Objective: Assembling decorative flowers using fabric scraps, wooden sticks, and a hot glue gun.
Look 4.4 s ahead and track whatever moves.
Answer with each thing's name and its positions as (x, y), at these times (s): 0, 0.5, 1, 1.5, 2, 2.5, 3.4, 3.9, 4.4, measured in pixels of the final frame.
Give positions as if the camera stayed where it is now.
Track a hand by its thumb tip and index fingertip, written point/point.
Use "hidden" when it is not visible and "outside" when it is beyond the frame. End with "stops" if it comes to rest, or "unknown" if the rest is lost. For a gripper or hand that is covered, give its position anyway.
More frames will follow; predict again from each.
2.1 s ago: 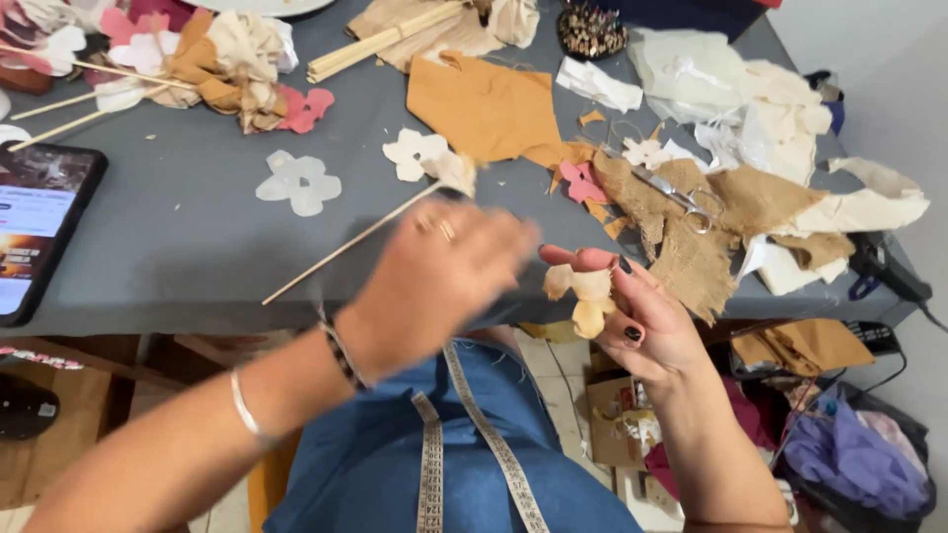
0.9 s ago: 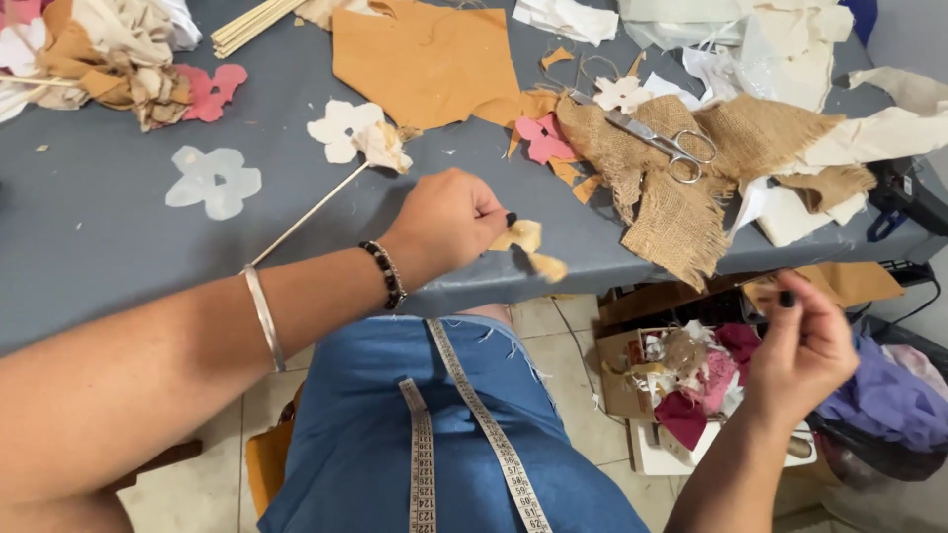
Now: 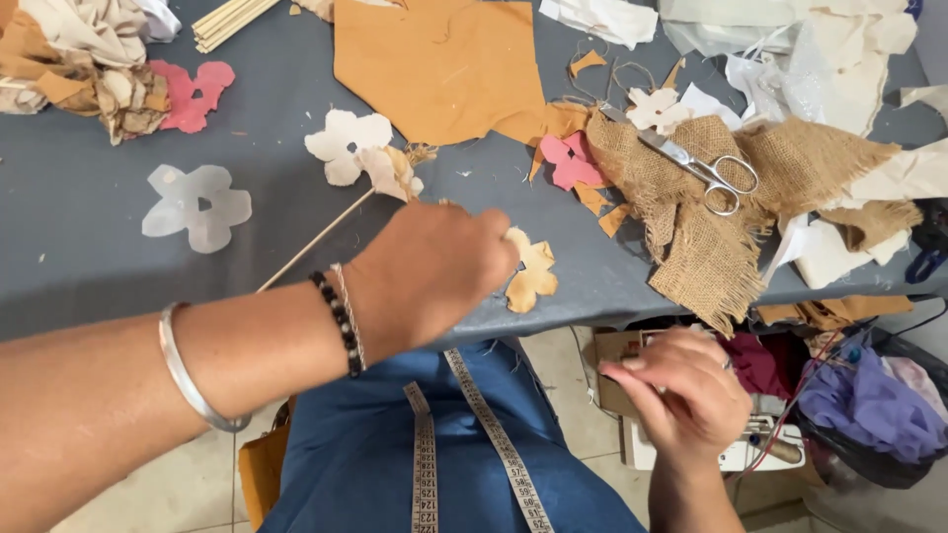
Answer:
tan fabric flower cutout: (526, 269) (518, 269) (508, 267) (503, 255) (478, 257) (397, 272) stops
cream fabric flower on a wooden stick: (378, 187) (378, 187) (378, 187) (378, 187) (378, 187) (378, 187) (378, 187) (378, 187) (472, 231)
left hand: (437, 259)/(456, 283) (434, 256)/(459, 272) (440, 249)/(441, 265) (463, 261)/(467, 240) (439, 235)/(456, 223) (369, 274)/(349, 290) (173, 363)/(176, 343) (301, 285)/(276, 249) (390, 378)/(402, 375)
right hand: (602, 372)/(628, 369) (615, 402)/(620, 395) (621, 466)/(621, 460) (616, 520)/outside (581, 333)/(550, 310) (498, 246)/(465, 229) (457, 246)/(411, 239) (442, 263)/(428, 235) (439, 378)/(416, 308)

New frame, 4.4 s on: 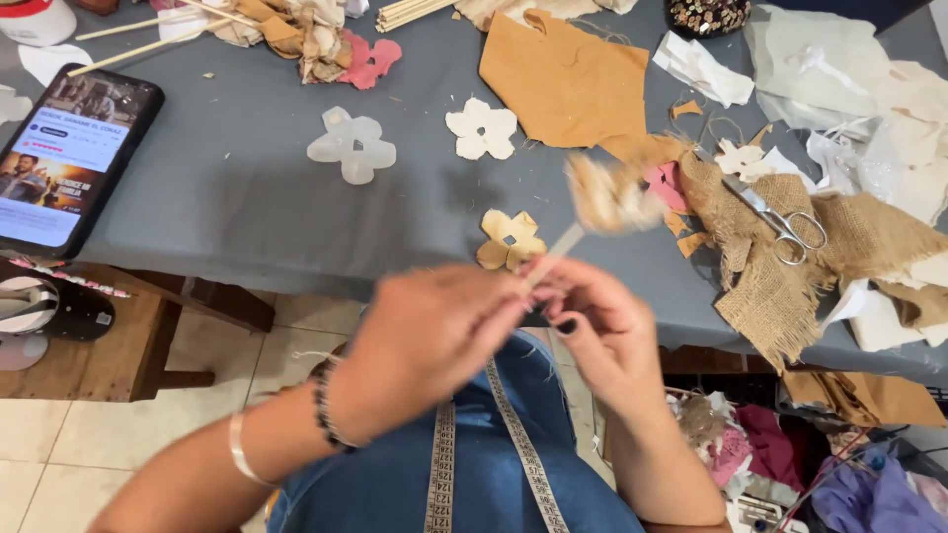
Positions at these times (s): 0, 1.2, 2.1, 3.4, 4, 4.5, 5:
tan fabric flower cutout: (510, 241) (499, 305) (491, 303) (497, 304) (496, 315) (497, 300) (486, 308)
cream fabric flower on a wooden stick: (592, 215) (499, 291) (495, 292) (496, 291) (503, 296) (513, 275) (510, 282)
left hand: (522, 305)/(524, 311) (455, 311)/(468, 301) (454, 323)/(430, 313) (473, 303)/(446, 302) (476, 322)/(475, 306) (495, 317)/(490, 302) (478, 321)/(477, 305)
right hand: (558, 318)/(540, 263) (506, 346)/(498, 342) (495, 348)/(490, 348) (501, 348)/(492, 346) (506, 357)/(498, 353) (506, 336)/(495, 331) (524, 335)/(535, 251)

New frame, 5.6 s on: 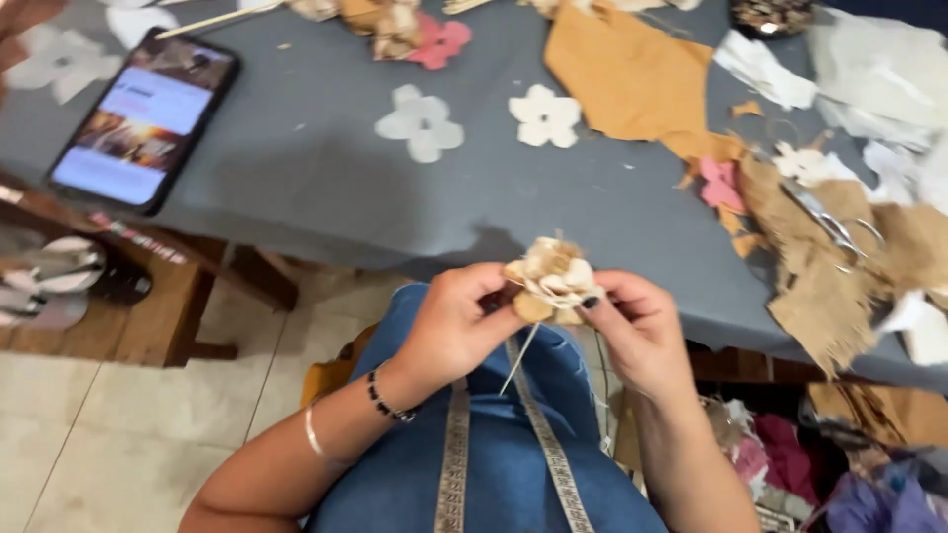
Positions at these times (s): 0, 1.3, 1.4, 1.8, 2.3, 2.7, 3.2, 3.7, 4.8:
tan fabric flower cutout: (535, 305) hidden hidden hidden hidden hidden (587, 358) (598, 361) (628, 333)
cream fabric flower on a wooden stick: (550, 289) (556, 340) (550, 341) (554, 331) (571, 334) (580, 328) (600, 326) (609, 331) (614, 312)
left hand: (539, 309)/(530, 301) (542, 342)/(551, 313) (547, 352)/(552, 319) (544, 374)/(567, 292) (556, 345)/(555, 276) (568, 339)/(524, 278) (586, 319)/(603, 295) (595, 323)/(627, 318) (599, 322)/(614, 312)
right hand: (577, 297)/(575, 283) (586, 318)/(568, 310) (582, 321)/(565, 314) (588, 312)/(565, 303) (588, 307)/(574, 319) (591, 306)/(572, 320) (603, 305)/(569, 307) (599, 310)/(568, 317) (641, 383)/(624, 331)

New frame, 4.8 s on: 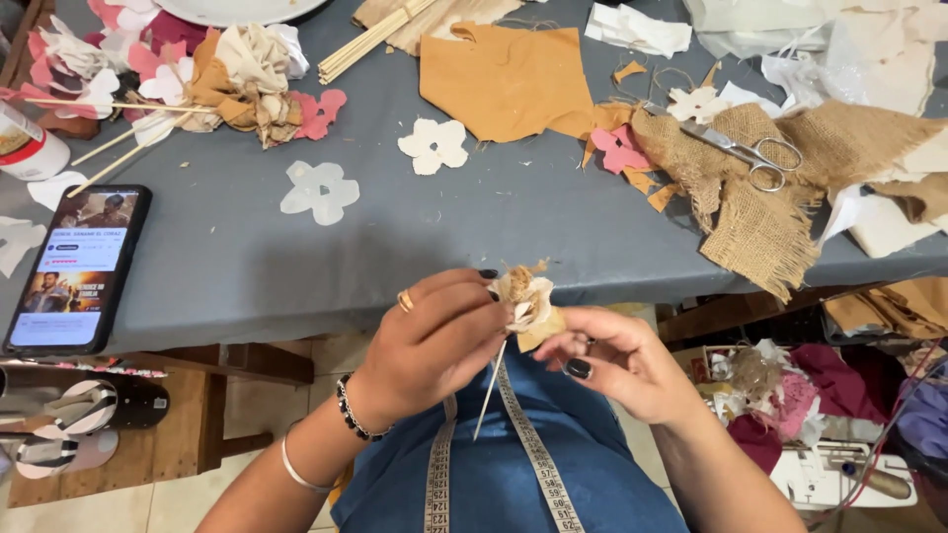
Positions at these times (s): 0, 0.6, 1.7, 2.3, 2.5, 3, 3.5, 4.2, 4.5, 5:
tan fabric flower cutout: (539, 326) hidden (542, 336) (530, 326) (533, 330) (539, 341) (514, 315) (507, 315) (505, 315) hidden
cream fabric flower on a wooden stick: (521, 309) (531, 323) (520, 323) (514, 314) (518, 315) (527, 328) (493, 307) (538, 353) (498, 344) (496, 366)
left hand: (506, 324)/(509, 313) (518, 350)/(524, 338) (509, 346)/(493, 300) (512, 335)/(499, 282) (515, 336)/(502, 292) (517, 340)/(519, 316) (484, 323)/(470, 298) (521, 372)/(523, 371) (517, 387)/(475, 344) (513, 374)/(483, 355)
right hand: (571, 367)/(544, 322) (554, 358)/(538, 329) (556, 355)/(537, 319) (539, 336)/(546, 324) (543, 349)/(539, 343) (527, 344)/(547, 344) (540, 341)/(560, 331) (523, 389)/(532, 328) (540, 366)/(536, 339) (515, 377)/(507, 366)

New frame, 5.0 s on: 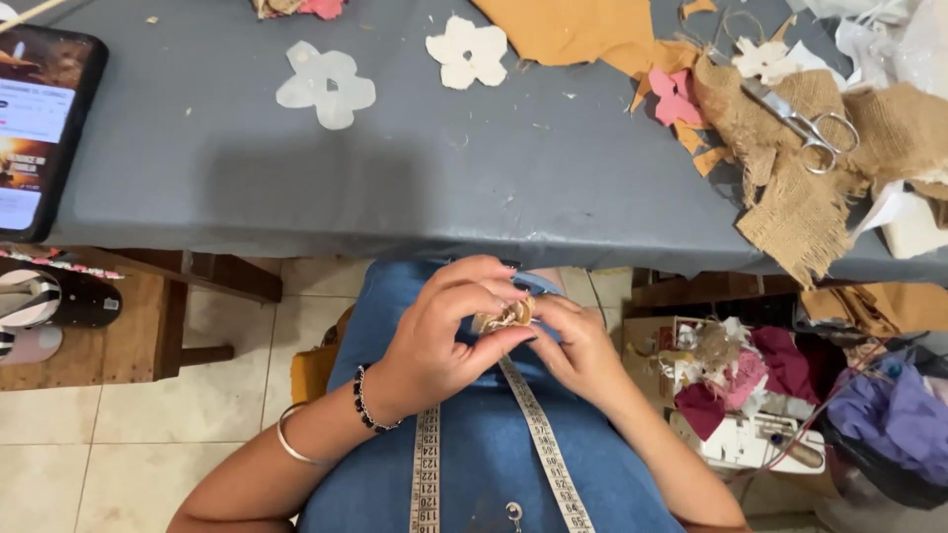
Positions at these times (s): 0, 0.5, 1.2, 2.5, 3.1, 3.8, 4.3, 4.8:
tan fabric flower cutout: hidden hidden hidden (553, 285) (572, 284) (569, 294) (589, 306) (581, 313)
cream fabric flower on a wooden stick: (507, 315) (592, 264) (543, 247) (559, 255) (561, 258) (572, 255) (578, 263) (578, 277)
left hand: (530, 327)/(505, 304) (485, 336)/(485, 297) (553, 265)/(543, 269) (550, 277)/(552, 267) (558, 276)/(556, 260) (554, 262)/(566, 268) (559, 269)/(573, 286) (558, 278)/(564, 293)
right hand: (519, 328)/(511, 316) (575, 292)/(546, 290) (547, 294)/(541, 289) (564, 288)/(586, 272) (596, 260)/(597, 268) (595, 292)/(596, 285) (618, 283)/(624, 279) (609, 292)/(620, 289)

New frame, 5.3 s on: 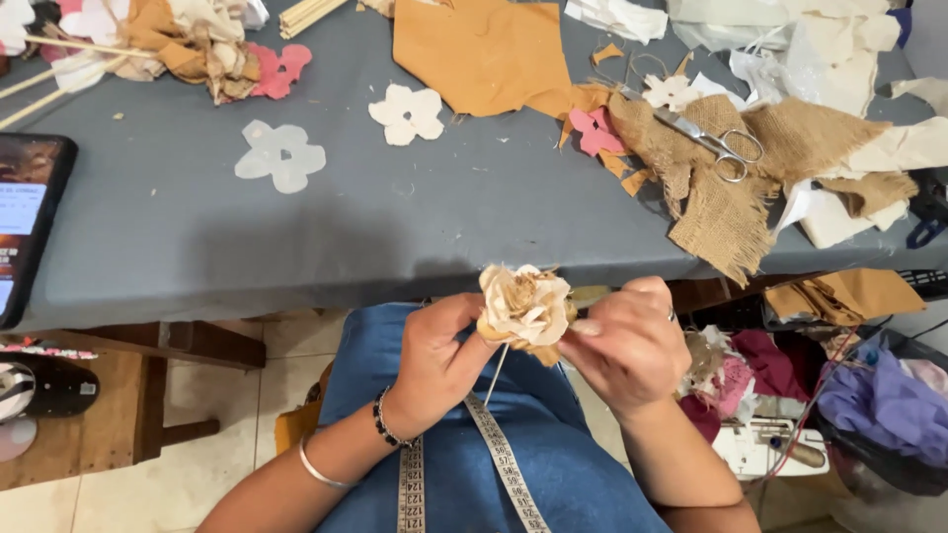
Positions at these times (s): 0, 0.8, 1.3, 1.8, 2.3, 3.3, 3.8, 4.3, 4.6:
tan fabric flower cutout: (533, 346) (536, 322) (560, 285) (721, 224) (902, 221) hidden hidden (933, 260) (855, 253)
cream fabric flower on a wooden stick: (523, 314) (530, 290) (546, 259) (700, 200) (885, 197) outside outside (914, 230) (835, 224)
black hot glue gun: (932, 207) (932, 207) (932, 207) outside outside outside outside outside outside
left hand: (504, 317)/(506, 322) (509, 306)/(513, 300) (528, 278)/(526, 274) (686, 222)/(687, 221) (861, 216)/(855, 224) (947, 271)/(938, 287) (935, 270)/(930, 275) (889, 258)/(893, 256) (816, 247)/(821, 244)
right hand: (553, 336)/(572, 331) (549, 312)/(548, 330) (578, 286)/(577, 293) outside outside outside outside outside outside

